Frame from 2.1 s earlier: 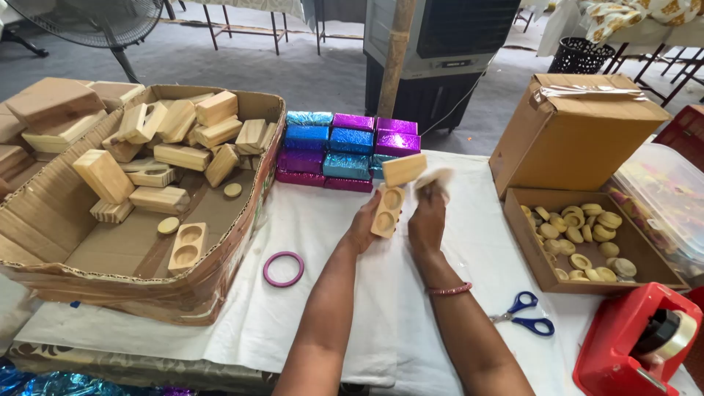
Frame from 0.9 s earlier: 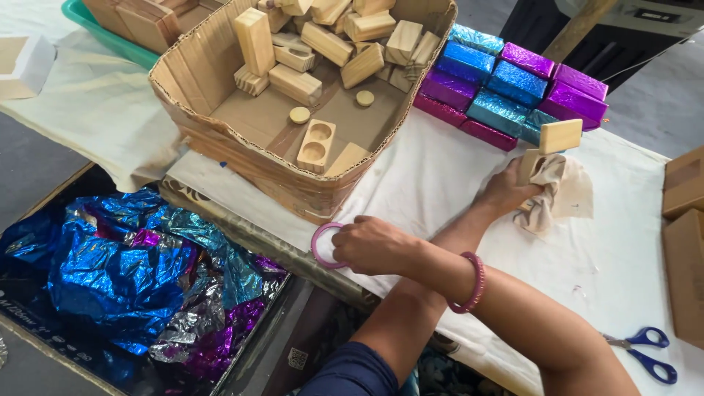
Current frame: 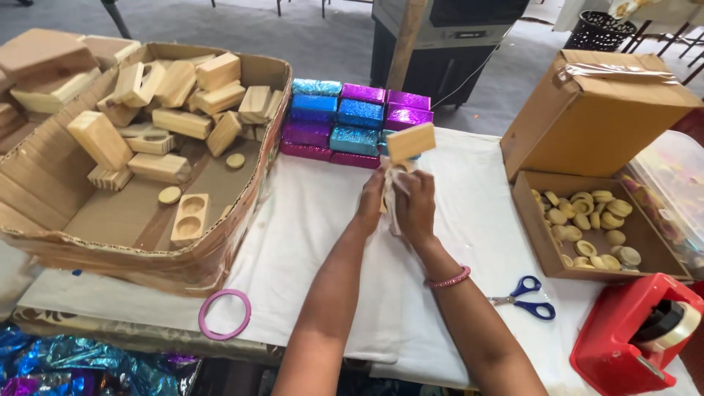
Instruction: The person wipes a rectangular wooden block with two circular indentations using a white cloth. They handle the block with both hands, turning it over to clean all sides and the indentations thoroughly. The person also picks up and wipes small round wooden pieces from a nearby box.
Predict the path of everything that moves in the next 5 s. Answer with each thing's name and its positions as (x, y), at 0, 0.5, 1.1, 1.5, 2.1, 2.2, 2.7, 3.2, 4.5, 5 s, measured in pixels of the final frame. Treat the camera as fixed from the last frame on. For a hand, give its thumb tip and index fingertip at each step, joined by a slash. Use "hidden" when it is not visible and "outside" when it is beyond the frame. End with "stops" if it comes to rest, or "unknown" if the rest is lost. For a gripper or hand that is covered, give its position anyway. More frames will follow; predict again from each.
wooden two-hole block with swivel lid: (404, 153) (406, 168) (404, 167) (405, 169) (399, 170) (403, 173) (402, 169) (386, 163) (387, 153) (404, 172)
small white wiping cloth: (394, 196) (393, 211) (391, 214) (394, 215) (388, 222) (390, 220) (386, 220) (387, 216) (390, 204) (390, 226)
left hand: (378, 169)/(392, 162) (396, 180)/(399, 163) (391, 175)/(397, 163) (390, 177)/(397, 174) (386, 174)/(393, 173) (396, 177)/(396, 166) (389, 176)/(394, 167) (382, 175)/(381, 158) (389, 168)/(379, 150) (412, 176)/(428, 165)
right hand: (400, 188)/(403, 176) (403, 191)/(404, 178) (404, 192)/(403, 177) (406, 191)/(403, 178) (396, 196)/(399, 179) (400, 195)/(403, 180) (395, 198)/(404, 171) (399, 207)/(391, 193) (395, 200)/(392, 189) (395, 207)/(400, 185)

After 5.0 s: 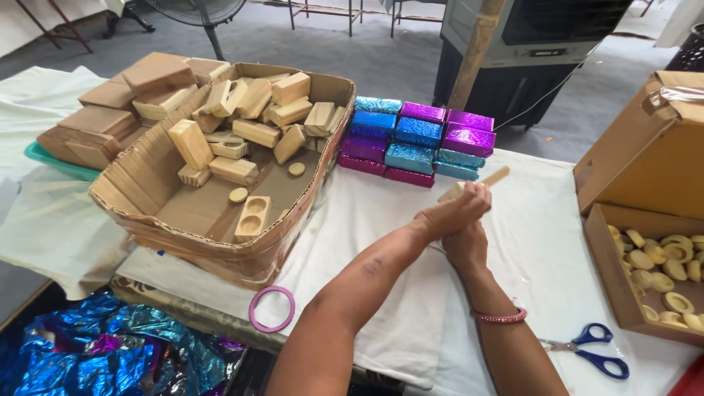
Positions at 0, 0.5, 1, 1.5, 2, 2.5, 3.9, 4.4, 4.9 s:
wooden two-hole block with swivel lid: (458, 190) (469, 193) (481, 169) (462, 191) (454, 190) (446, 184) (454, 184) (454, 182) (451, 179)
small white wiping cloth: (438, 244) (439, 248) (463, 219) (449, 230) (452, 224) (436, 233) stops
left hand: (466, 196)/(485, 186) (473, 201)/(497, 193) (471, 186)/(467, 169) (452, 196)/(456, 187) (443, 197)/(452, 188) (435, 191)/(441, 178) (438, 188)/(450, 186) (436, 185)/(449, 186) (430, 184)/(445, 182)
right hand: (445, 225)/(453, 204) (442, 223)/(457, 200) (463, 213)/(465, 198) (472, 211)/(472, 198) (463, 212)/(465, 204) (441, 221)/(442, 212) (447, 220)/(451, 213) (446, 219)/(450, 211) (443, 218)/(443, 208)

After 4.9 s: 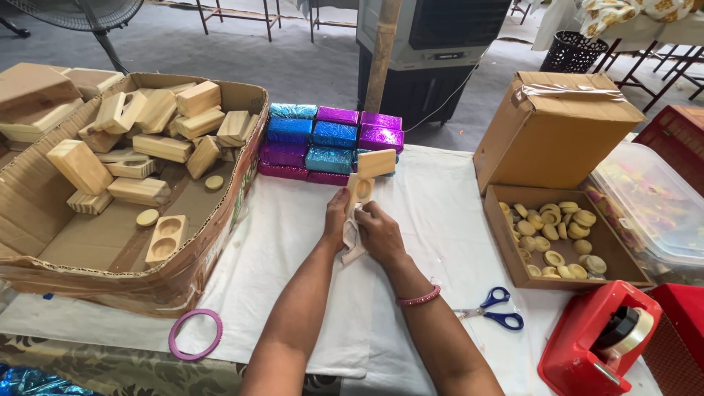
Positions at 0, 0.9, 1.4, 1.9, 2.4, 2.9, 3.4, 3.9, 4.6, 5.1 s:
wooden two-hole block with swivel lid: (363, 183) (378, 189) (365, 187) (346, 188) (361, 194) (370, 208) (370, 207) (368, 209) (360, 215) (329, 190)
small white wiping cloth: (352, 240) (367, 228) (370, 218) (343, 232) (385, 206) (405, 179) (395, 179) (388, 177) (376, 182) (346, 212)
left hand: (344, 189)/(358, 186) (363, 197)/(373, 194) (357, 193)/(361, 179) (334, 189)/(344, 179) (347, 190)/(362, 187) (360, 200)/(370, 188) (360, 201)/(369, 188) (358, 199)/(368, 188) (357, 198)/(364, 190) (315, 187)/(323, 180)
right hand: (359, 221)/(357, 212) (379, 211)/(378, 202) (375, 210)/(376, 201) (350, 232)/(342, 217) (385, 206)/(385, 192) (383, 199)/(401, 177) (373, 202)/(392, 176) (370, 201)/(388, 175) (363, 206)/(370, 183) (353, 226)/(348, 213)

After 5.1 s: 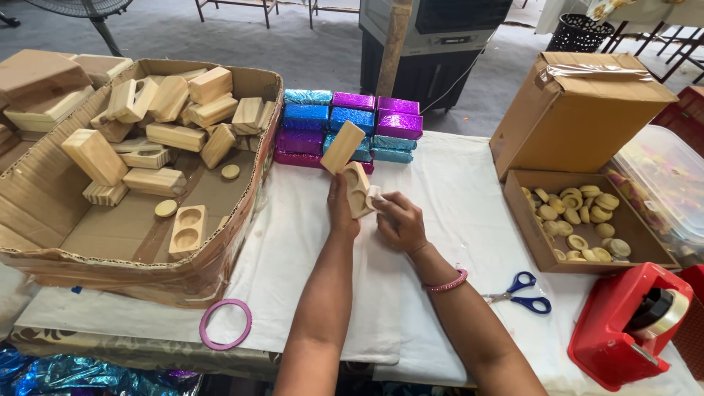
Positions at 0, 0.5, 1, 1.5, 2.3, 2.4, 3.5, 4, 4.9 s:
wooden two-hole block with swivel lid: (353, 177) (387, 195) (350, 182) (351, 173) (370, 168) (371, 170) (383, 175) (380, 174) (383, 183)
small white wiping cloth: (375, 198) (403, 216) (376, 209) (368, 199) (372, 199) (371, 200) (382, 191) (380, 199) (408, 166)
left hand: (339, 174)/(345, 167) (386, 188)/(381, 176) (328, 179)/(355, 171) (336, 178)/(347, 167) (353, 173)/(367, 167) (359, 175)/(368, 167) (370, 180)/(380, 177) (368, 179)/(379, 177) (377, 186)/(386, 174)
right hand: (382, 212)/(377, 199) (397, 195)/(394, 183) (369, 213)/(371, 200) (376, 217)/(365, 204) (376, 215)/(368, 207) (378, 215)/(370, 207) (387, 201)/(382, 194) (388, 202)/(383, 197) (382, 192)/(399, 162)

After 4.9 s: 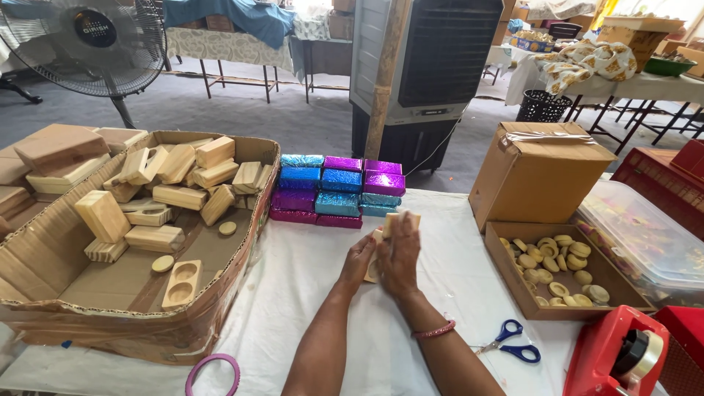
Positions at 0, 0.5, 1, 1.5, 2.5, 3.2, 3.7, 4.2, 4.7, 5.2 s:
wooden two-hole block with swivel lid: (381, 236) (385, 246) (354, 225) (376, 221) (355, 231) (379, 240) (360, 230) (352, 230) (356, 224) (374, 233)
small white wiping cloth: (403, 220) (425, 224) (367, 245) (371, 241) (373, 265) (396, 252) (373, 243) (383, 257) (369, 258) (392, 250)
left hand: (374, 239)/(382, 227) (376, 239)/(385, 229) (337, 229)/(353, 223) (359, 236)/(362, 222) (340, 232)/(352, 222) (368, 235)/(382, 240) (357, 232)/(372, 230) (342, 230)/(355, 222) (342, 230)/(358, 222) (366, 232)/(377, 227)
right hand: (380, 244)/(395, 217) (395, 238)/(413, 217) (360, 266)/(360, 253) (363, 265)/(366, 238) (375, 261)/(375, 239) (379, 248)/(391, 231) (353, 270)/(380, 227) (371, 256)/(377, 248) (366, 273)/(366, 250) (384, 244)/(394, 238)

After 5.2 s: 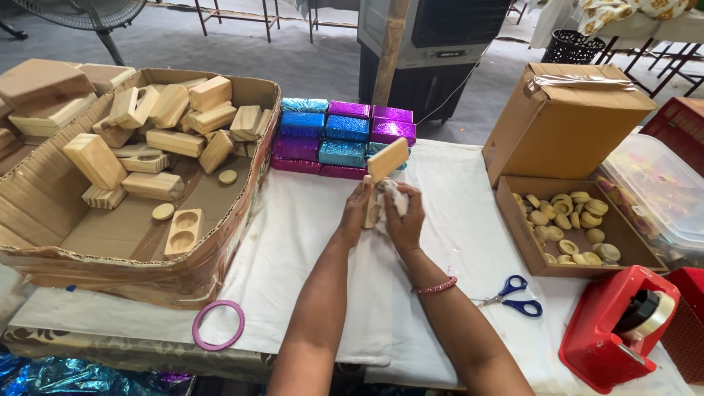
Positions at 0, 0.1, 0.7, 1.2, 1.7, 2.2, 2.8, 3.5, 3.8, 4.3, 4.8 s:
wooden two-hole block with swivel lid: (375, 184) (377, 178) (378, 178) (387, 205) (389, 205) (389, 206) (383, 204) stops
small white wiping cloth: (393, 201) (382, 206) (377, 207) (393, 211) (394, 207) (397, 206) hidden hidden hidden hidden hidden
left hand: (367, 183)/(379, 178) (369, 184)/(379, 178) (367, 184)/(376, 176) (382, 194)/(395, 193) (386, 193)/(397, 192) (384, 194)/(396, 195) (376, 196)/(390, 197) stops
right hand: (386, 196)/(396, 189) (376, 203)/(386, 191) (370, 210)/(376, 195) (390, 193)/(406, 165) (397, 190)/(420, 164) (404, 189)/(436, 168) (384, 197)/(411, 170) (396, 191)/(425, 169) (386, 195)/(409, 167) (393, 193)/(418, 169) (384, 197)/(407, 170)

